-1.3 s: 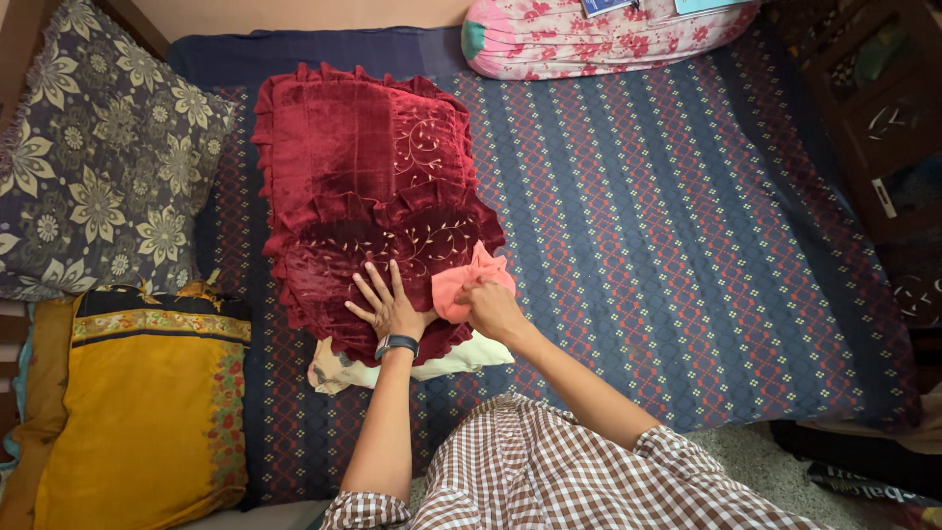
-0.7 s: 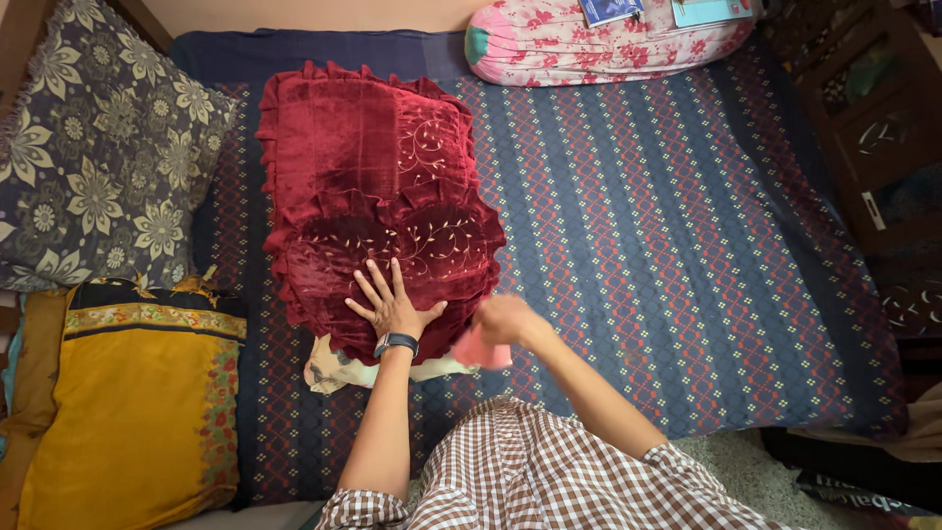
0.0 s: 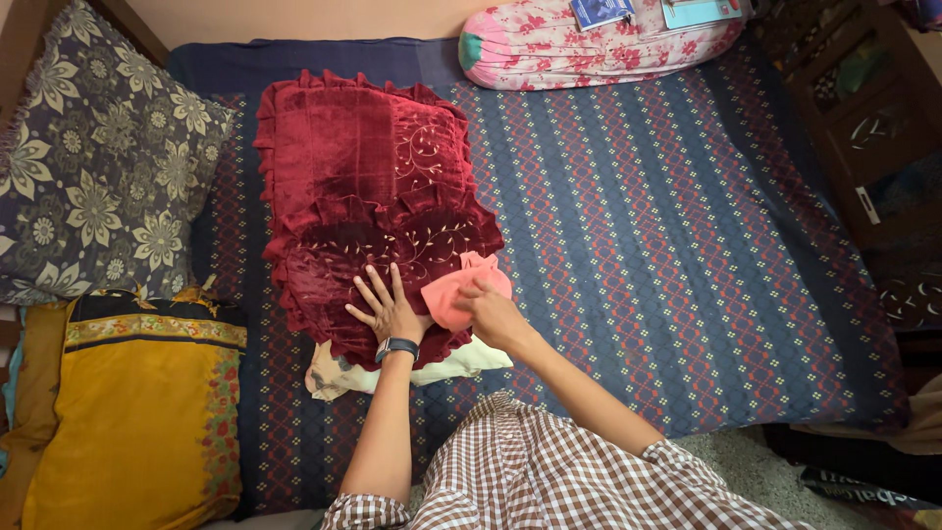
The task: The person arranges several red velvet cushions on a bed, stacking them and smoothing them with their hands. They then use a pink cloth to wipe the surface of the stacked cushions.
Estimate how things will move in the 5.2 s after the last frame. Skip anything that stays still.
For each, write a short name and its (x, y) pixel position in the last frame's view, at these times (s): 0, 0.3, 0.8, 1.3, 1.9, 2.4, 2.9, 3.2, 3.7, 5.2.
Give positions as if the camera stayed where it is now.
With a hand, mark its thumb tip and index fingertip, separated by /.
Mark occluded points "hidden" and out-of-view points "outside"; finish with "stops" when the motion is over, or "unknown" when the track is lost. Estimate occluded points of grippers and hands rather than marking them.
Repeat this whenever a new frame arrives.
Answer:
pink cloth: (464, 291) (470, 316) (451, 296) (453, 274) (475, 226) (459, 242) (513, 218) (433, 243) (427, 252) (425, 251)
right hand: (480, 317)/(453, 304) (482, 330)/(464, 328) (487, 305)/(457, 291) (475, 314)/(445, 290) (491, 265)/(469, 244) (475, 285)/(452, 269) (528, 251)/(511, 230) (463, 286)/(430, 264) (437, 307)/(414, 285) (438, 307)/(410, 285)

